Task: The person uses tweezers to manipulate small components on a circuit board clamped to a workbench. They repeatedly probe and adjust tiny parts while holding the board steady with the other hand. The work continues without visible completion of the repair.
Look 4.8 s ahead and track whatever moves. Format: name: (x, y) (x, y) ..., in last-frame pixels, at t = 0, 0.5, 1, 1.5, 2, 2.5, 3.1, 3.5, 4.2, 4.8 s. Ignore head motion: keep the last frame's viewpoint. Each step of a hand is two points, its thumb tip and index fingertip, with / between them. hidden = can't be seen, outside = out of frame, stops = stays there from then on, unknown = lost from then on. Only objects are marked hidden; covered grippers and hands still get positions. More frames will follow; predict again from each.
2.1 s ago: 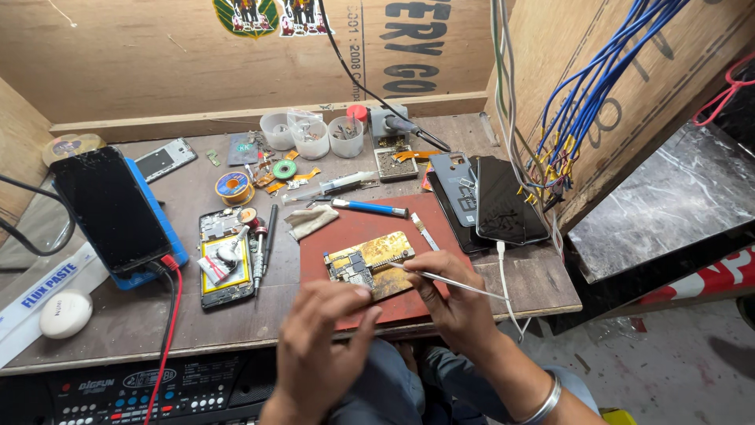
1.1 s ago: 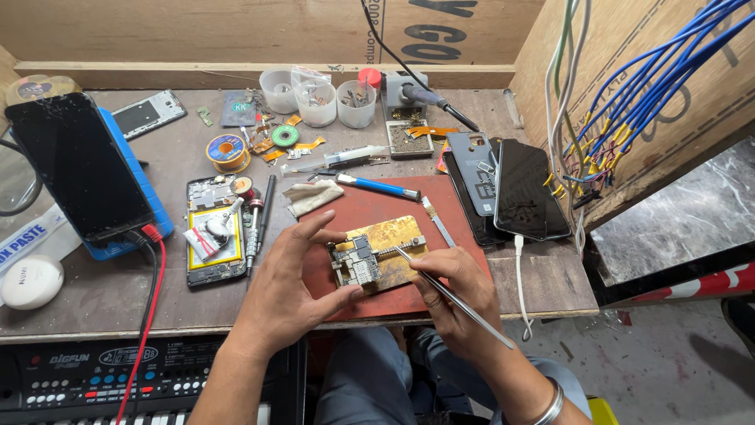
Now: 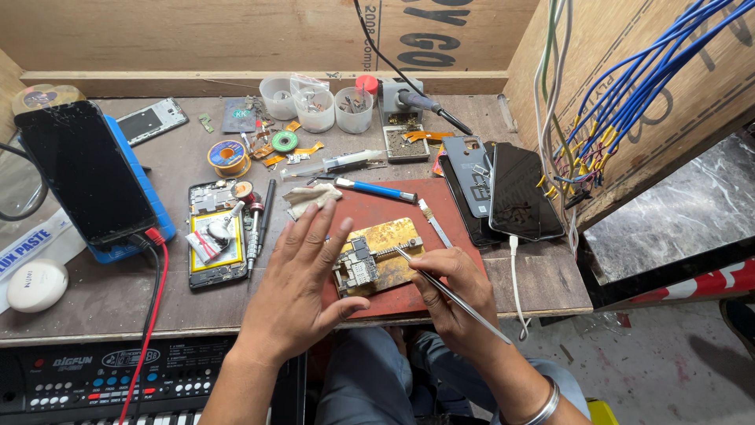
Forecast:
long silver tweezers: (453, 295) (453, 294) (451, 295) (450, 295) (452, 295) (491, 279) (465, 220) (444, 215) stops
flat metal tweezers with blade-like end: (438, 227) (438, 227) (438, 227) (438, 227) (438, 227) (438, 227) (438, 227) (438, 227) (448, 254) (458, 277)
left hand: (370, 306)/(348, 218) (303, 248)/(301, 236) (307, 253)/(303, 238) (319, 260)/(314, 243) stops
right hand: (414, 278)/(418, 260) (415, 275)/(417, 258) (413, 277)/(415, 260) (412, 279)/(414, 261) (414, 276)/(416, 260) (471, 273)/(464, 258) (466, 241)/(472, 217) (456, 248)/(463, 224) (464, 241)/(470, 207) (443, 286)/(438, 248)

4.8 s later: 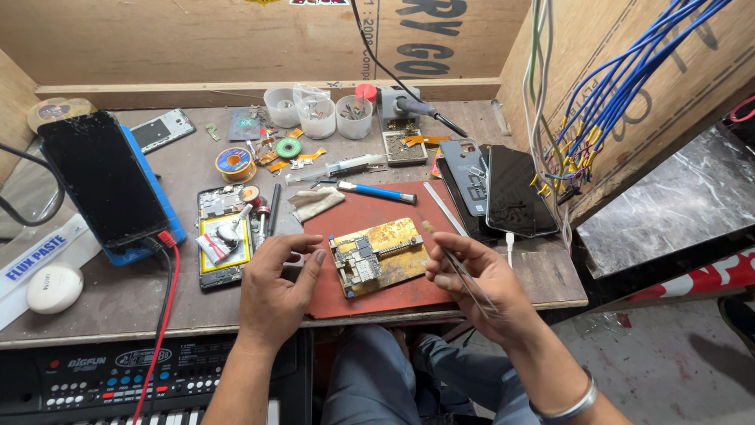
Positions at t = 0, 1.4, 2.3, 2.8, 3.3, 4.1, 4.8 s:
flat metal tweezers with blade-like end: (459, 269) (444, 260) (421, 295) (439, 260) (432, 255) stops
left hand: (322, 253)/(318, 241) (337, 263)/(325, 248) (348, 298)/(340, 295) (328, 262)/(313, 241) (360, 286)/(317, 210) (360, 286)/(323, 213) (361, 286)/(326, 214)
right hand: (445, 277)/(439, 242) (431, 273)/(420, 261) (415, 309)/(409, 304) (429, 271)/(424, 261) (425, 265)/(421, 258) stops

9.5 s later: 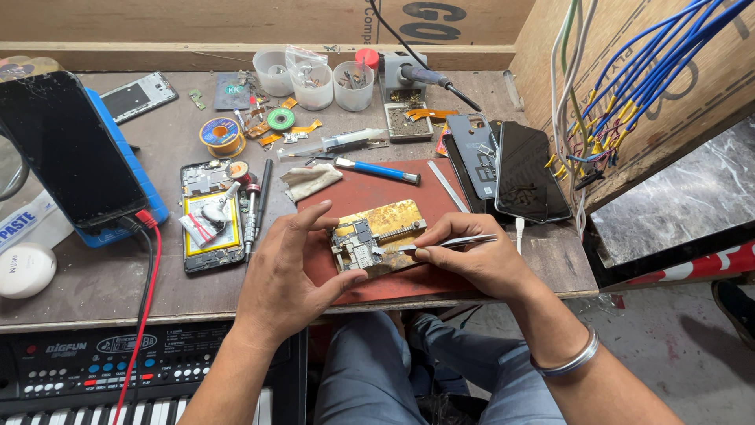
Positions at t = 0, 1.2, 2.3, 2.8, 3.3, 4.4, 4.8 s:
flat metal tweezers with blade-like end: (436, 244) (437, 244) (436, 242) (436, 242) (438, 274) (462, 237) (470, 229)
left hand: (361, 276)/(326, 201) (361, 277)/(326, 201) (361, 276)/(326, 201) (361, 278)/(326, 202) (356, 287)/(357, 261) (350, 273)/(332, 245) (352, 272)/(333, 244)
right hand: (427, 254)/(423, 248) (428, 253)/(424, 247) (428, 251)/(424, 245) (428, 251)/(424, 245) (428, 289)/(423, 281) (442, 246)/(445, 240) (445, 238)/(452, 234)

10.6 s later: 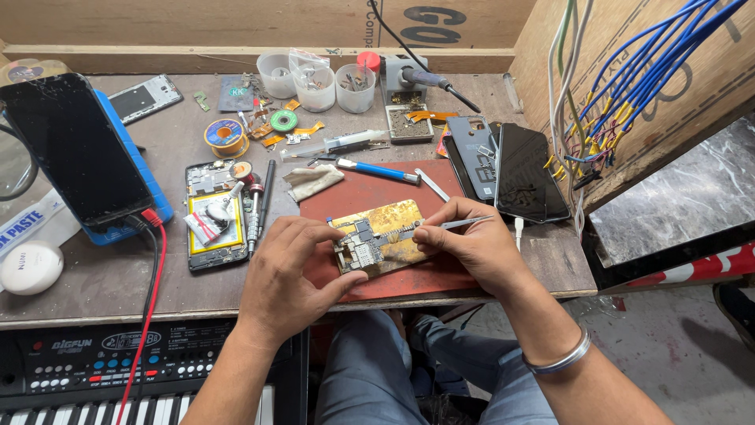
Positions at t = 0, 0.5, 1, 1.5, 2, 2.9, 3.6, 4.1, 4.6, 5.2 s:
flat metal tweezers with blade-like end: (432, 228) (445, 231) (428, 282) (466, 253) (442, 241) stops
left hand: (361, 276)/(336, 236) (361, 275)/(337, 236) (351, 276)/(347, 263) (346, 270)/(336, 263) (357, 273)/(339, 241) (358, 274)/(340, 239) unknown
right hand: (425, 232)/(428, 228) (442, 238)/(444, 228) (423, 297)/(412, 282) (442, 256)/(441, 250) (440, 244)/(440, 241) (436, 245)/(435, 242) stops

